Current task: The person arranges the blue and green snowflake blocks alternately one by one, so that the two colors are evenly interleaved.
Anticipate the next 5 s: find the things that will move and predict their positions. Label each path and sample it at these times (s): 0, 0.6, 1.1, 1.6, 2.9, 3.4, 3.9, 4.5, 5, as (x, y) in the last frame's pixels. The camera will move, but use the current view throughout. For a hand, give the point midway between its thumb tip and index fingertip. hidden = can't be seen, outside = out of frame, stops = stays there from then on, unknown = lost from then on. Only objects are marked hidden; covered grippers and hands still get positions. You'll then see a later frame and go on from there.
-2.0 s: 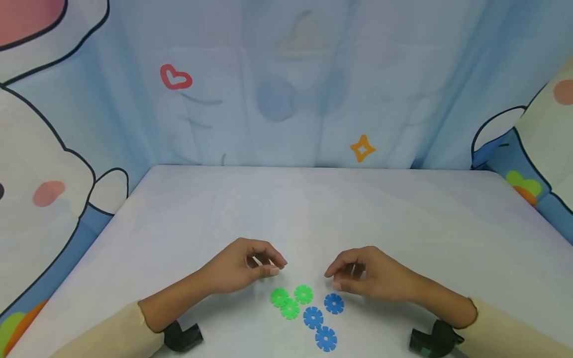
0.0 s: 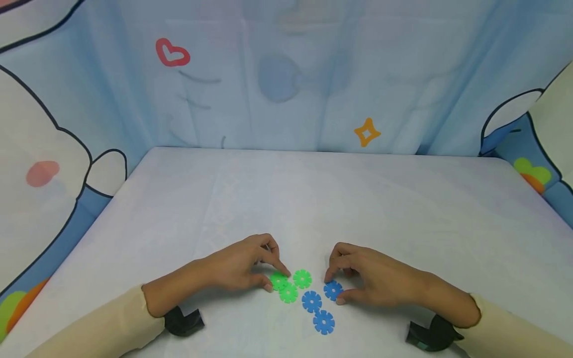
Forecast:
green snowflake block: (278, 281) (277, 278) (277, 272) (277, 271) (275, 267) (275, 267) (274, 267) (271, 258) (272, 217)
blue snowflake block: (333, 290) (334, 293) (334, 293) (334, 293) (336, 294) (337, 294) (336, 294) (332, 253) (315, 220)
left hand: (297, 279) (295, 278) (294, 270) (294, 270) (295, 266) (293, 266) (292, 267) (288, 257) (290, 215)
right hand: (344, 290) (346, 292) (344, 293) (341, 293) (345, 296) (346, 297) (347, 295) (344, 253) (329, 220)

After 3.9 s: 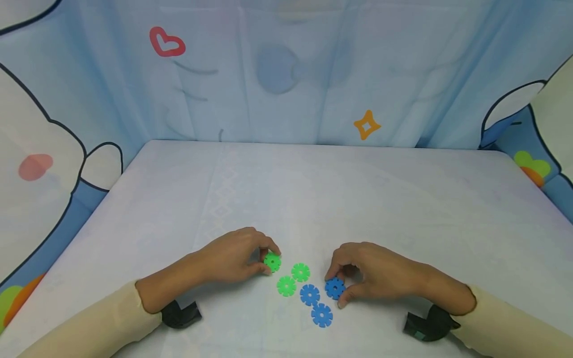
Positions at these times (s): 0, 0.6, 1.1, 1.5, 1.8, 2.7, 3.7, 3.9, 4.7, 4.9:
green snowflake block: (272, 262) (270, 253) (271, 212) (272, 201) (268, 216) stops
blue snowflake block: (335, 288) (331, 248) (314, 215) (290, 195) (287, 201) (284, 214) stops
left hand: (291, 261) (287, 252) (289, 210) (290, 201) (288, 213) stops
right hand: (346, 290) (343, 248) (328, 215) (305, 194) (301, 202) (296, 215) stops

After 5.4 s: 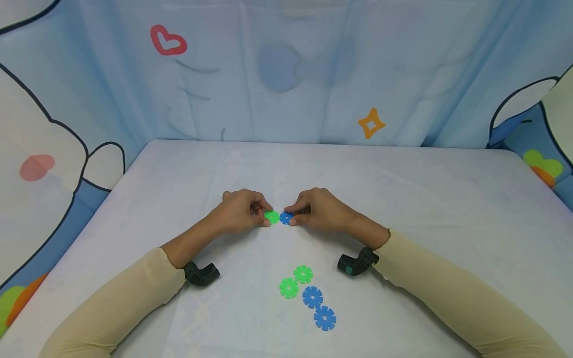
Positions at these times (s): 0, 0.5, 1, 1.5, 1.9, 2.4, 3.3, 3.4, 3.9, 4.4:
left hand: (286, 217) (287, 217) (287, 215) (287, 215) (288, 216) (288, 216) (291, 215) (294, 214) (304, 216) (304, 217)
right hand: (303, 215) (304, 215) (304, 216) (303, 216) (303, 216) (303, 215) (302, 210) (302, 208) (305, 196) (308, 198)

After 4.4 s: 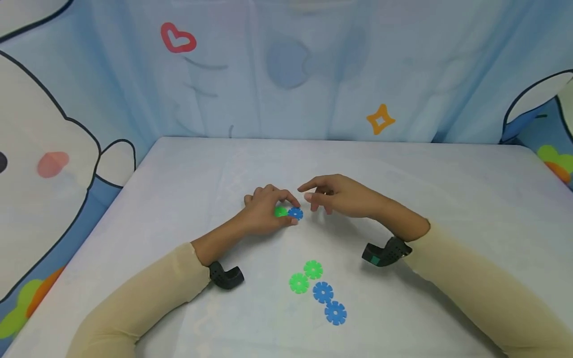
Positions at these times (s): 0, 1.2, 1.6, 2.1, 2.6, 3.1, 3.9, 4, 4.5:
green snowflake block: (313, 270) (313, 270) (313, 270) (313, 270) (315, 270) (315, 271) (314, 271) (314, 269) (312, 248)
right hand: (318, 194) (326, 268) (325, 269) (328, 270) (328, 271) (327, 272) (329, 271) (329, 270) (326, 246)

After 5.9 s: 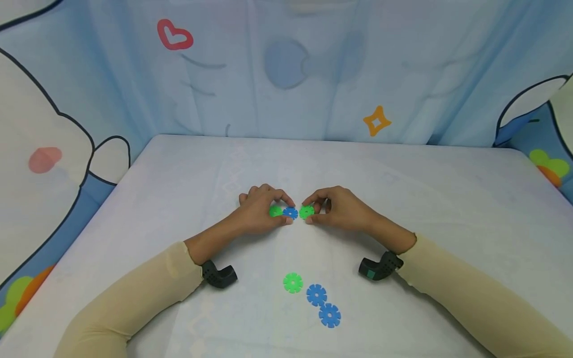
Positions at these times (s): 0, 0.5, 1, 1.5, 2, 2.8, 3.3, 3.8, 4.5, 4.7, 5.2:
right hand: (321, 212) (322, 213) (322, 212) (322, 214) (322, 214) (321, 214) (321, 214) (321, 215) (322, 211) (322, 215) (331, 279)

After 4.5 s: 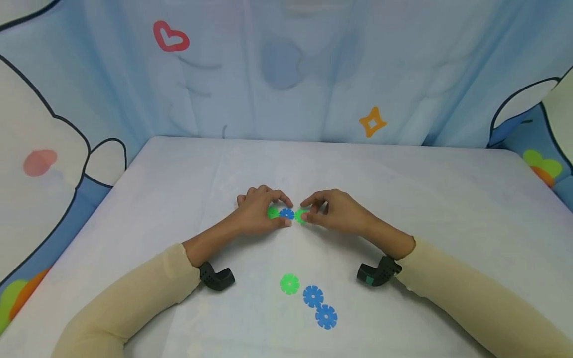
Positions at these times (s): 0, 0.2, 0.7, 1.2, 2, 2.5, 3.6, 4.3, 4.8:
right hand: (319, 212) (318, 216) (327, 280) (328, 290) (326, 292) (327, 295) stops

